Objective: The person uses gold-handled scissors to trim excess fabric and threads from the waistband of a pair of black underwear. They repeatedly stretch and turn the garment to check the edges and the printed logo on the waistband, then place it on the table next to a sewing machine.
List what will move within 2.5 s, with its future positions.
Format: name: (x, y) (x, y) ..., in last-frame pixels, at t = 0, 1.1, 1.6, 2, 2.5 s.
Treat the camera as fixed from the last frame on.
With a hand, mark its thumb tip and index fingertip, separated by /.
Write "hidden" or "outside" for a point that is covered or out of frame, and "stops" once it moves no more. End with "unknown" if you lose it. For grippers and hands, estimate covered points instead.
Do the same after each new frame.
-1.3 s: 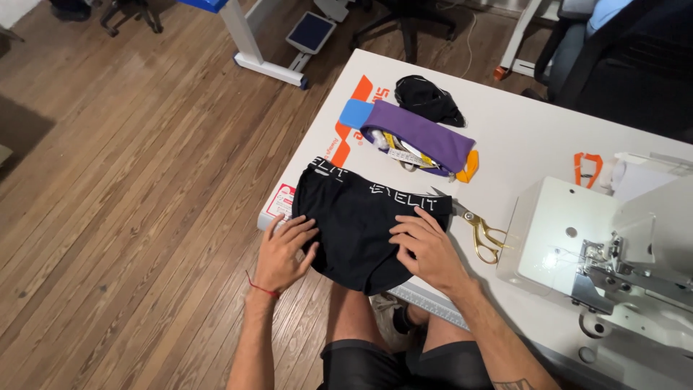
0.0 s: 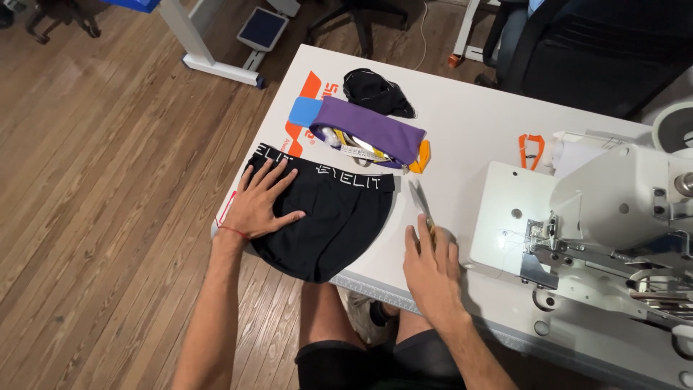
gold-handled scissors: (428, 220) (436, 228) (443, 235) stops
small crumpled black fabric bundle: (376, 92) (400, 86) (468, 310) (458, 252) (529, 141)
left hand: (306, 215)/(297, 171) (392, 88)/(399, 85) (489, 314)/(469, 298) (433, 246)/(451, 246) (514, 166)/(517, 167)
right hand: (409, 252)/(409, 229) (389, 263)/(409, 229) (487, 252)/(418, 237) (473, 255)/(437, 238) outside

